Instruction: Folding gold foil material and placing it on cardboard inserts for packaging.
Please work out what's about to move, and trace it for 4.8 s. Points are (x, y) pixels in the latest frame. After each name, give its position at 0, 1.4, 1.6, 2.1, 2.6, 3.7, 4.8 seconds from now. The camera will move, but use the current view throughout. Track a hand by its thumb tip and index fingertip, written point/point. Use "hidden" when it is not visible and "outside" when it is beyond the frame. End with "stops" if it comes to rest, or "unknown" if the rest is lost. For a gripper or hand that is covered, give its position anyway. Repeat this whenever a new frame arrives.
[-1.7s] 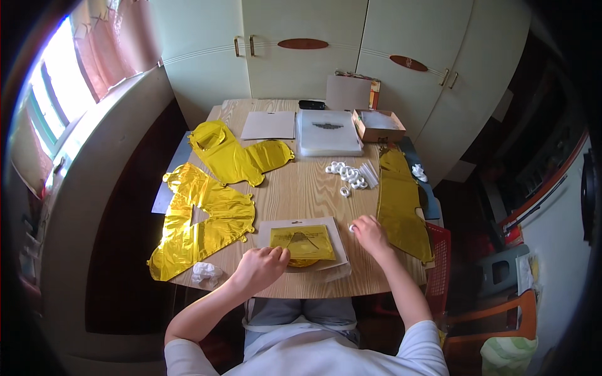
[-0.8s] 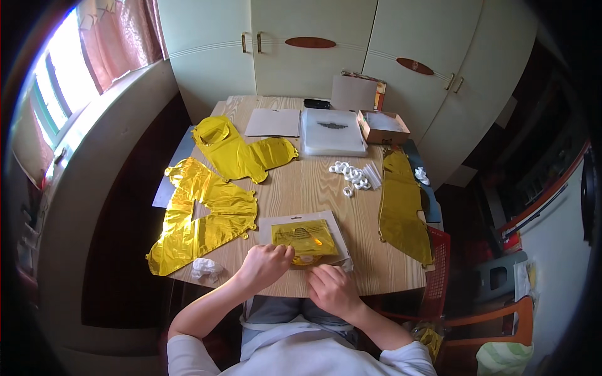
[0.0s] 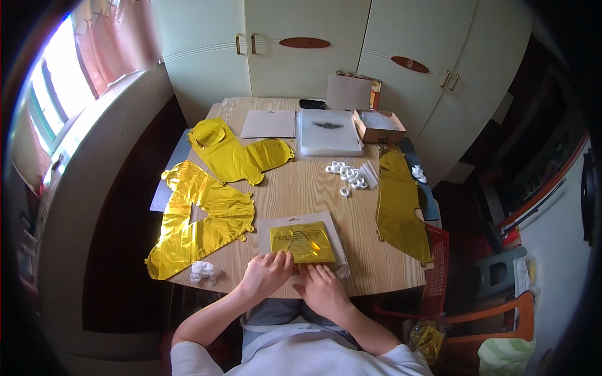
translucent plastic straw: hidden (372, 178) (363, 201) (331, 275) (328, 259) hidden hidden
left hand: (282, 268)/(284, 256) (305, 270)/(305, 258) (308, 275)/(308, 266) (305, 272)/(306, 266) (306, 273)/(305, 266) (285, 274)/(288, 263) (271, 278)/(274, 268)
right hand: (293, 287)/(302, 265) (373, 183)/(377, 181) (362, 244)/(360, 241) (334, 293)/(334, 289) (331, 280)/(332, 267) (328, 261)/(330, 255) (273, 289)/(274, 288)

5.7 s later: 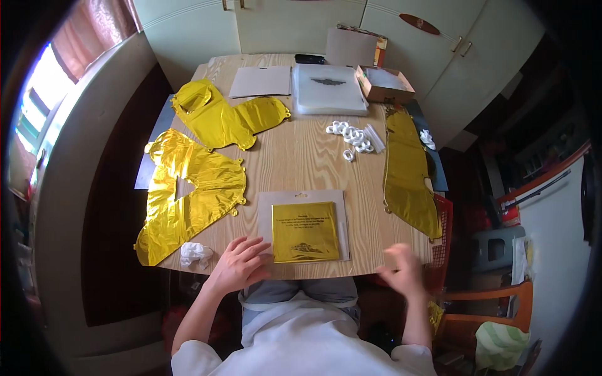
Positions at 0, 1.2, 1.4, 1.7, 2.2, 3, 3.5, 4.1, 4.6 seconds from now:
clear packet with gold foil and cardboard insert: (304, 228) (302, 238) (301, 238) (301, 237) (301, 234) (300, 251) (300, 261) (302, 237) (324, 234)
left hand: (267, 272)/(268, 258) (261, 267)/(260, 268) (261, 267)/(261, 266) (258, 267)/(258, 261) (302, 283)/(307, 263) (271, 296)/(271, 280) (258, 288)/(258, 285) (267, 242)/(268, 231) (280, 225)/(284, 221)
right hand: (378, 267)/(388, 251) (343, 264)/(345, 264) (343, 263)/(343, 261) (345, 262)/(345, 259) (330, 273)/(323, 263) (344, 290)/(337, 279) (332, 291)/(337, 288) (333, 244)/(342, 228) (366, 231)/(362, 230)

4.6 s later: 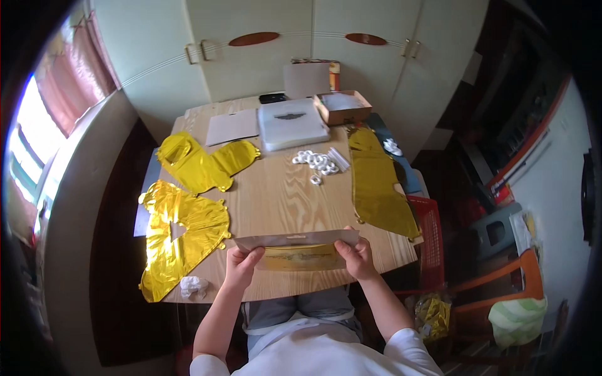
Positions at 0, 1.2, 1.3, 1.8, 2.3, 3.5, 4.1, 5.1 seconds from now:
clear packet with gold foil and cardboard insert: (298, 251) (414, 265) (414, 263) hidden hidden hidden hidden hidden
gold foil letter A balloon: (182, 233) (182, 233) (182, 233) (182, 233) (182, 233) (164, 240) (159, 242) (104, 259)
left hand: (259, 250)/(263, 246) (273, 289)/(278, 280) (275, 292)/(280, 282) (332, 308)/(331, 298) (211, 319)/(213, 318) (120, 243)/(121, 240) (89, 248)/(86, 262) (79, 260)/(75, 257)
right hand: (335, 242)/(332, 242) (420, 272)/(422, 273) (424, 268)/(423, 273) (354, 292)/(343, 302) (229, 244)/(222, 230) (219, 238)/(214, 217) unknown

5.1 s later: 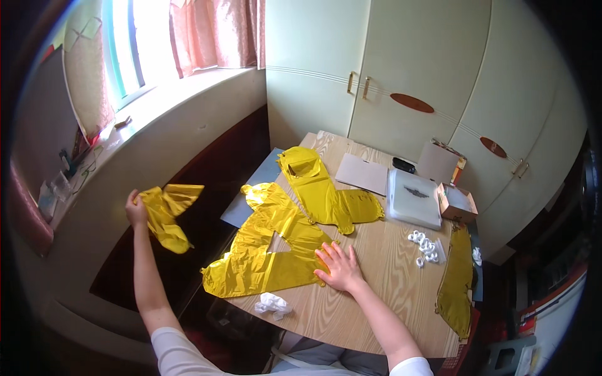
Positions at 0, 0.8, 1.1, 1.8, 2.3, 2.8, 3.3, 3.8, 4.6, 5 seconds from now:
gold foil letter A balloon: (167, 212) (361, 290) (369, 294) (395, 293) (394, 294) (370, 280) (369, 283) (362, 283) stops
left hand: (138, 195)/(135, 189) (395, 329)/(409, 309) (369, 291)/(374, 279) (358, 265)/(363, 242) (359, 262)/(358, 247) (304, 286)/(304, 279) (304, 293)/(302, 282) (389, 312)/(395, 296) (437, 289)/(437, 278) (435, 292)/(435, 277)
right hand: (317, 272)/(319, 250) (401, 288)/(394, 282) (408, 297)/(408, 288) (432, 288)/(430, 271) (431, 286)/(429, 270) (409, 256)/(419, 237) (394, 289)/(399, 268) (435, 296)/(444, 283) (444, 289)/(443, 288) (454, 283)/(452, 284)

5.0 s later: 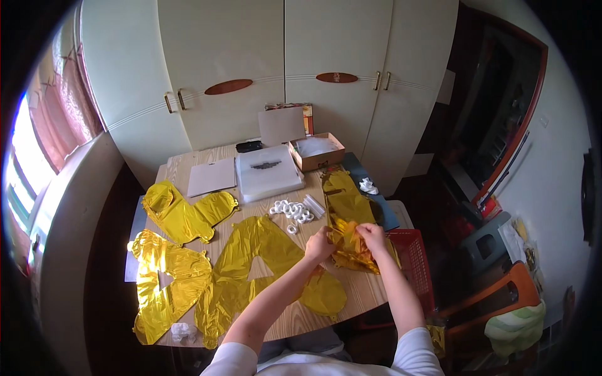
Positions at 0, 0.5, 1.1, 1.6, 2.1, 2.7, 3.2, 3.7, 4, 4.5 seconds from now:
long gold foil letter balloon: (356, 226) (364, 208) (366, 215) (398, 162) (361, 242) (282, 275) (282, 279) (286, 282) (284, 275) (284, 281)
left hand: (338, 245)/(331, 231) (337, 253)/(334, 238) (361, 219)/(353, 197) (360, 218)/(353, 199) (328, 219)/(329, 210) (251, 262)/(242, 243) (271, 282)/(267, 256) (273, 278)/(270, 251) (272, 264)/(272, 239) (275, 283)/(268, 253)
right hand: (357, 226)/(357, 228) (401, 171)/(395, 172) (382, 178)/(380, 181) (437, 165)/(433, 163) (362, 289)/(365, 287) (274, 324)/(270, 321) (298, 274)/(303, 253) (301, 274)/(300, 249) (300, 279)/(299, 247) (306, 287)/(305, 264)

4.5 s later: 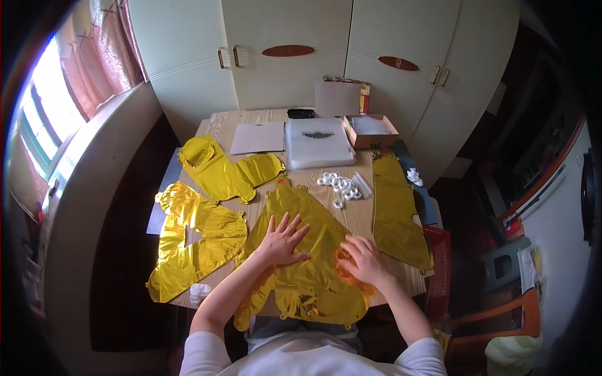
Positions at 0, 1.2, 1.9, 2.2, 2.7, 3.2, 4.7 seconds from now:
left hand: (309, 256)/(307, 225) (310, 251)/(308, 222) (304, 239)/(298, 213) (226, 202)/(226, 192) (213, 206)/(212, 199) (217, 201)/(216, 195) (221, 201)/(220, 188)
right hand: (340, 266)/(343, 242) (360, 313)/(356, 298) (360, 296)/(357, 290) (264, 224)/(259, 205) (236, 197)/(238, 196) (236, 186)/(237, 186) (231, 184)/(236, 184)

